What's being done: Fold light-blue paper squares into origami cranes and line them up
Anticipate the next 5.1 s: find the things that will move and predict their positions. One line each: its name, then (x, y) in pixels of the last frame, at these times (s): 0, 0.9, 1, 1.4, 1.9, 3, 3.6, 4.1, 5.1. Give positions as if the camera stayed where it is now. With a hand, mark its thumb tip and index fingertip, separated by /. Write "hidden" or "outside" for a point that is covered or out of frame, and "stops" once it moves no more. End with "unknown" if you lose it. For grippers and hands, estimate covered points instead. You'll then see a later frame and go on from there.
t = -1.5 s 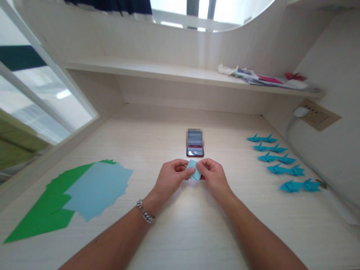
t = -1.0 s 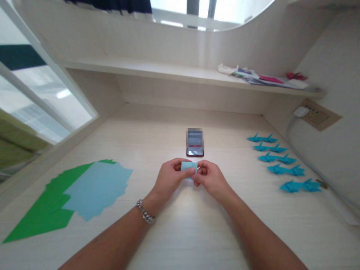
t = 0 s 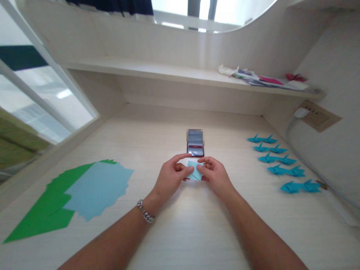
light-blue folded origami paper: (195, 170) (193, 163) (193, 163) (194, 166) (193, 167) (194, 179) (196, 164) (197, 166) (194, 165)
left hand: (195, 168)/(192, 156) (190, 164)/(192, 158) (193, 167)/(191, 159) (193, 164)/(192, 167) (193, 167)/(193, 160) (195, 174)/(194, 173) (195, 171)/(193, 158) (196, 174)/(195, 158) (193, 169)/(197, 162)
right hand: (197, 166)/(199, 164) (201, 165)/(196, 162) (200, 169)/(195, 162) (196, 166)/(195, 165) (195, 167)/(193, 164) (196, 177)/(196, 170) (200, 169)/(198, 163) stops

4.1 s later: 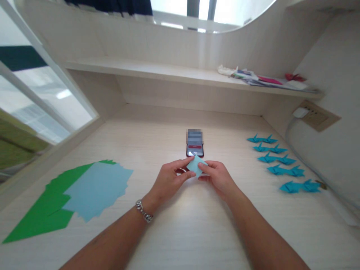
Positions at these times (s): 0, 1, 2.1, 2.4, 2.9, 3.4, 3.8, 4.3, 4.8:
light-blue folded origami paper: (196, 166) (193, 165) (189, 172) (190, 173) (190, 176) (192, 174) (192, 173) (191, 174) (190, 175)
left hand: (195, 174)/(194, 158) (193, 169)/(196, 162) (192, 166)/(192, 162) (194, 168)/(193, 162) (195, 171)/(195, 163) (196, 174)/(196, 161) (197, 174)/(196, 162) (194, 170)/(196, 163) (195, 171)/(197, 164)
right hand: (198, 164)/(195, 167) (198, 167)/(201, 161) (195, 166)/(192, 167) (195, 167)/(192, 167) (192, 171)/(190, 167) stops

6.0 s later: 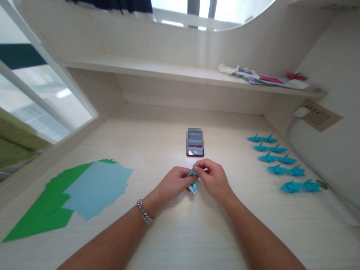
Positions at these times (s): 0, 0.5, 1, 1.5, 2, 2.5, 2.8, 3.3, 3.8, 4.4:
light-blue folded origami paper: (193, 181) (189, 172) (187, 171) (184, 168) (181, 165) (187, 170) (187, 169) (189, 170) (181, 164) (185, 168)
left hand: (199, 177)/(194, 187) (192, 167)/(192, 163) (189, 169)/(191, 163) (184, 166)/(187, 160) (182, 163)/(185, 158) (183, 172)/(191, 163) (183, 171)/(190, 162) (184, 173)/(193, 165) (185, 161)/(185, 156) (189, 165)/(190, 161)
right hand: (196, 168)/(194, 169) (191, 170)/(195, 171) (189, 173)/(192, 172) (188, 178)/(190, 174) (191, 176)/(189, 177) (191, 178)/(192, 180) (192, 177)/(194, 181) (192, 179)/(193, 181) (193, 172)/(191, 179) (188, 174)/(189, 180)

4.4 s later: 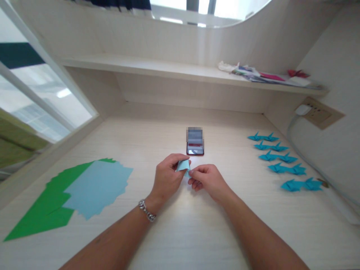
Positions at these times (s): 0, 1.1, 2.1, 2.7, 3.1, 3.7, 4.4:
light-blue folded origami paper: (184, 167) (182, 165) (186, 165) (189, 174) (194, 168) (196, 168) (198, 168)
left hand: (189, 164)/(190, 160) (187, 162)/(187, 157) (190, 161)/(189, 157) (189, 173)/(196, 161) (194, 170)/(195, 160) (192, 162)/(197, 161) (192, 165)/(196, 163)
right hand: (188, 173)/(190, 179) (188, 173)/(190, 178) (190, 171)/(191, 174) (191, 171)/(192, 169) (197, 167)/(197, 164) (196, 164)/(196, 161) (196, 164)/(194, 165)

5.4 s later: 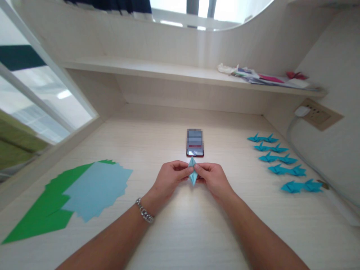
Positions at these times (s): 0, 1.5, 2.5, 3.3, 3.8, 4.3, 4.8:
light-blue folded origami paper: (193, 172) (194, 180) (193, 183) (194, 181) (194, 178) (195, 171) (195, 171)
left hand: (195, 170)/(192, 168) (197, 175)/(197, 176) (199, 179)/(198, 180) (198, 179)/(197, 181) (197, 174)/(197, 173) (196, 169)/(194, 165) (196, 169)/(192, 168)
right hand: (194, 166)/(190, 166) (195, 167)/(194, 166) (195, 167)/(194, 169) (200, 161)/(195, 164) (197, 164)/(196, 164) (195, 166)/(193, 165) (194, 168)/(194, 166)

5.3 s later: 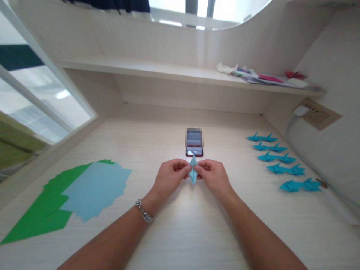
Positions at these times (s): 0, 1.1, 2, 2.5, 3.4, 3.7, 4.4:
light-blue folded origami paper: (193, 170) (193, 169) (195, 167) (195, 166) (201, 162) (199, 163) (197, 164)
left hand: (194, 167)/(192, 169) (193, 167)/(191, 168) (196, 172)/(194, 163) (198, 175)/(195, 165) (201, 183)/(199, 181) (199, 176)/(198, 181) (200, 176)/(200, 183)
right hand: (193, 167)/(192, 167) (194, 165)/(193, 167) (195, 166)/(194, 163) (196, 165)/(194, 163) (201, 160)/(201, 159) (199, 161)/(199, 160) (197, 163)/(197, 161)

